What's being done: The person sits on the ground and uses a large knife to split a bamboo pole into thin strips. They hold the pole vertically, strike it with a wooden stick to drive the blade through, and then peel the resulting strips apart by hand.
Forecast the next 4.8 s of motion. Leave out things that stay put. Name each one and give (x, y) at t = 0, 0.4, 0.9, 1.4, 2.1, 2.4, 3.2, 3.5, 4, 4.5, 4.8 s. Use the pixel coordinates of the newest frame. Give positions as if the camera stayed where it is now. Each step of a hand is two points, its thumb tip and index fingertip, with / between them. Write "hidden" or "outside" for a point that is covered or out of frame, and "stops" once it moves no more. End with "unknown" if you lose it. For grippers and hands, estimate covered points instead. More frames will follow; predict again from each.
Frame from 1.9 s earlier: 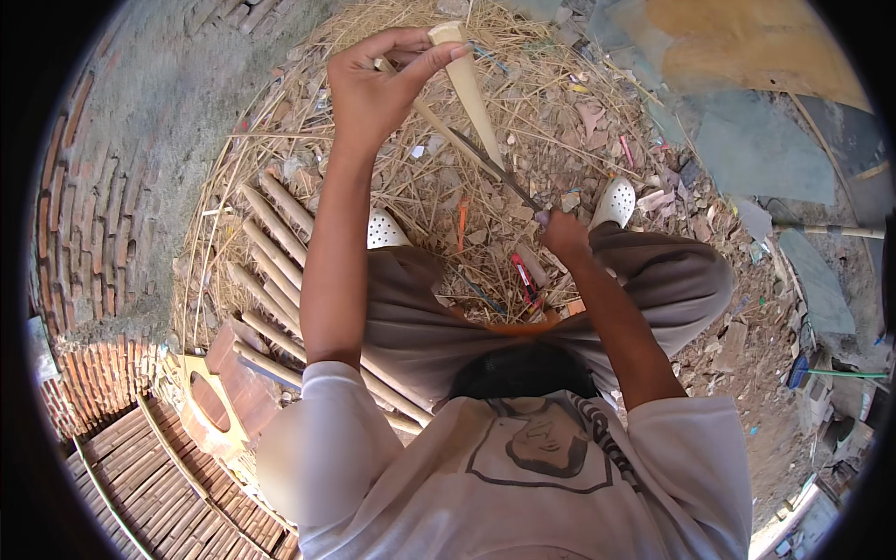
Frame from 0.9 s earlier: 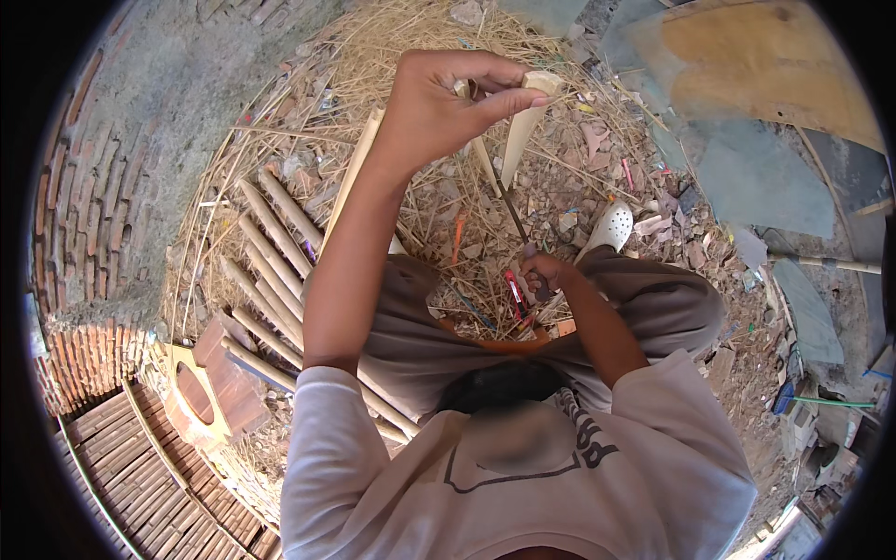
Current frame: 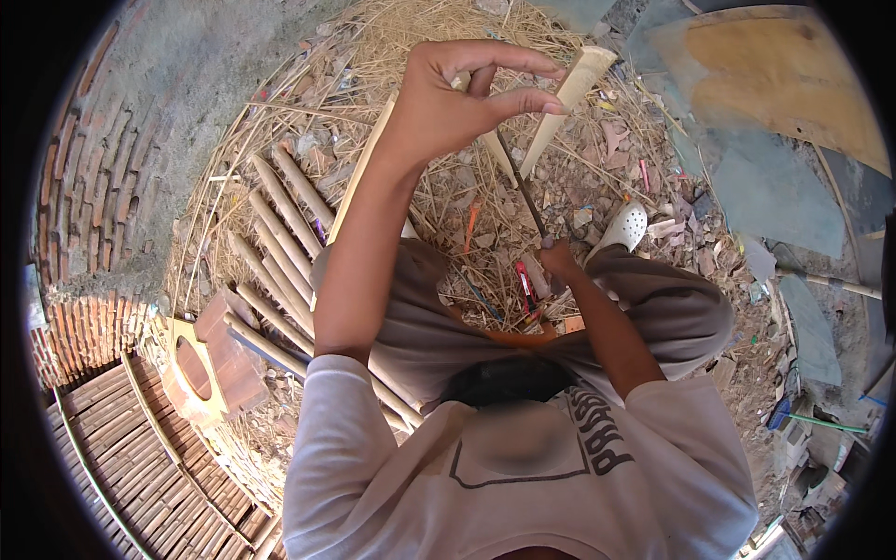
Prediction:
machete with dark blade: (529, 207) (516, 196) (540, 205) (586, 143) (654, 166) (640, 196) (658, 196) (600, 162) (573, 164) (566, 169) (571, 163)
pale bamboo strip: (496, 146) (444, 132) (412, 131) (318, 197) (425, 225) (418, 216) (527, 167) (530, 169) (524, 166) (522, 153) (520, 148)
long pale bamboo strip: (556, 115) (620, 185) stops
left hand: (544, 101)/(548, 67) (474, 83)/(461, 36) (383, 42)/(385, 26) (91, 310)/(85, 302) (124, 299)/(110, 285) (190, 262)/(198, 201) (548, 92)/(560, 101) (555, 102)/(564, 111) (545, 112)/(559, 107) (530, 132)/(532, 125) (528, 133)/(531, 124)
right hand: (536, 253)/(541, 256) (528, 252)/(532, 254) (545, 237)/(553, 238) (560, 201)/(566, 211) (574, 217)/(569, 229) (584, 185)/(583, 202) (586, 321)/(591, 317) (567, 351)/(579, 345) (558, 329)/(577, 308) stops

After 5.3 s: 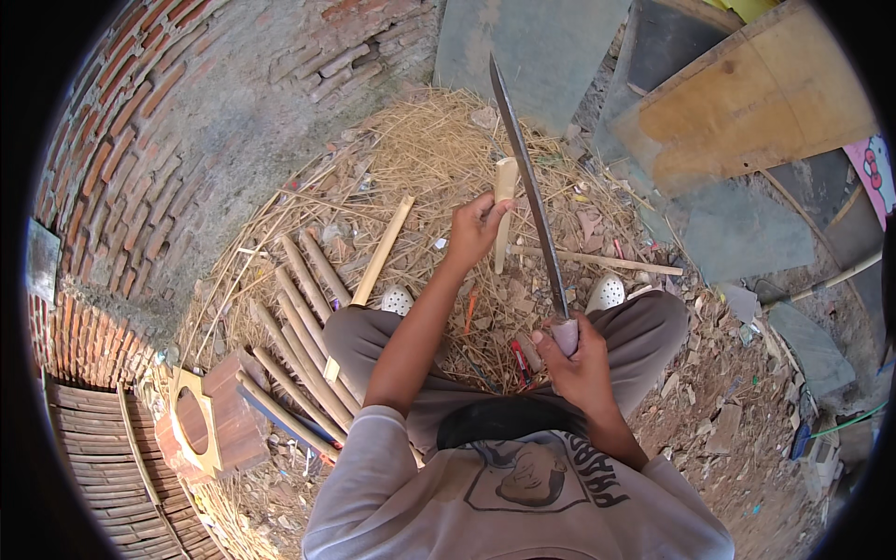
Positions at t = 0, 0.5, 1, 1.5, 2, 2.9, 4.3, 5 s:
machete with dark blade: (536, 210) (627, 226) (649, 274) (577, 258) (660, 263) (623, 476) hidden hidden
pale bamboo strip: (504, 217) (475, 175) (315, 214) (306, 354) (365, 203) (447, 225) (430, 219) (438, 231)
long pale bamboo strip: (599, 260) (599, 260) (599, 260) (599, 260) (599, 260) (599, 260) (596, 248) (549, 244)
left hand: (508, 204)/(509, 202) (478, 172)/(475, 169) (262, 264)/(265, 259) (288, 394)/(287, 393) (292, 188)/(305, 185) (358, 162)/(370, 188) (366, 201)/(384, 202) (425, 183)/(436, 195)
right hand: (537, 334)/(549, 325) (602, 342)/(610, 338) (624, 349)/(628, 352) (575, 342)/(581, 339) (631, 346)/(635, 346) (590, 484)/(590, 494) (585, 246)/(585, 241) (552, 241)/(559, 245)

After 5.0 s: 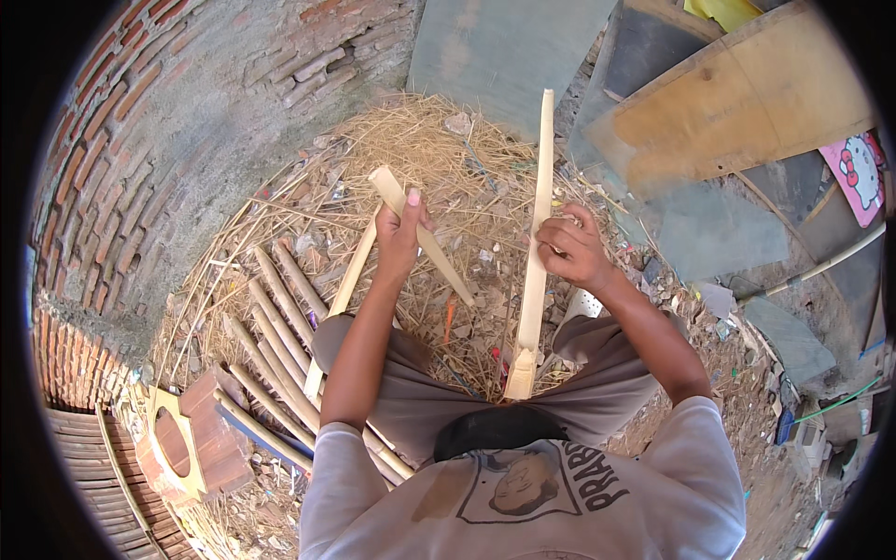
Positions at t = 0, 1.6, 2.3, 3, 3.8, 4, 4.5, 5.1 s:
pale bamboo strip: (427, 241) (438, 195) (448, 204) (456, 225) (460, 211) (468, 211) (426, 211) (382, 213)
long pale bamboo strip: (538, 252) (482, 172) (467, 214) (468, 251) (484, 242) (495, 238) (432, 198) (388, 199)
short bamboo sliver: hidden hidden hidden hidden hidden hidden (508, 354) (658, 218)
left hand: (414, 192)/(423, 204) (421, 140)/(455, 142) (430, 153)/(470, 165) (489, 194)/(485, 208) (498, 217)/(483, 190) (505, 218)/(494, 203) (419, 153)/(422, 158) (372, 146)/(378, 150)
right hand: (543, 249)/(550, 253) (482, 251)/(481, 243) (472, 279)/(472, 273) (479, 282)/(488, 278) (488, 274)/(491, 255) (492, 274)/(494, 254) (488, 339)/(485, 330) (603, 162)/(615, 199)

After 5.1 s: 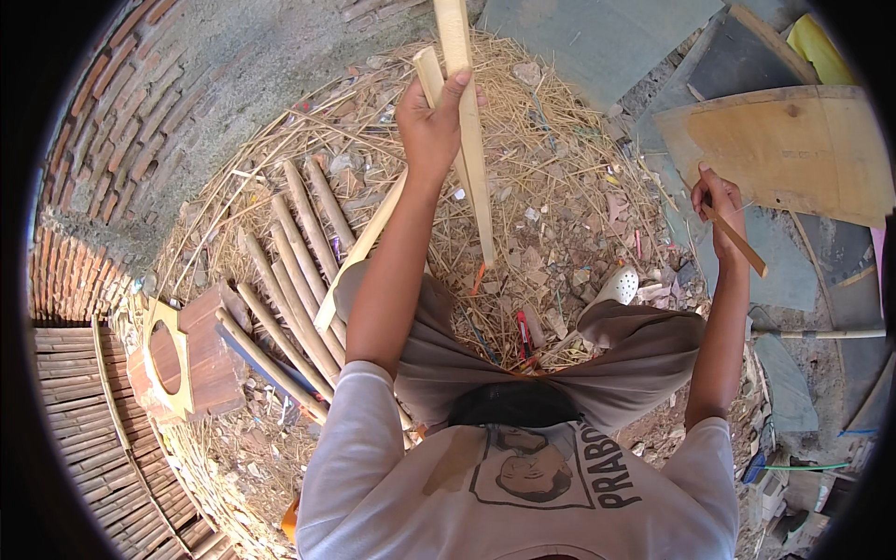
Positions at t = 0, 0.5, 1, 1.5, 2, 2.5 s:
pale bamboo strip: (456, 151) (465, 165) (428, 158) (390, 151) (392, 165) (406, 174)
long pale bamboo strip: (470, 137) (481, 136) (434, 134) (411, 145) (415, 160) (433, 158)
left hand: (463, 73)/(465, 80) (485, 86)/(485, 89) (402, 63)/(405, 68) (318, 78)/(319, 80) (266, 114)/(276, 115) (288, 103)/(303, 105)
right hand: (699, 166)/(698, 206) outside (516, 241)/(523, 220) (535, 259)/(549, 236) (575, 237)/(591, 228) (585, 239)/(587, 235)

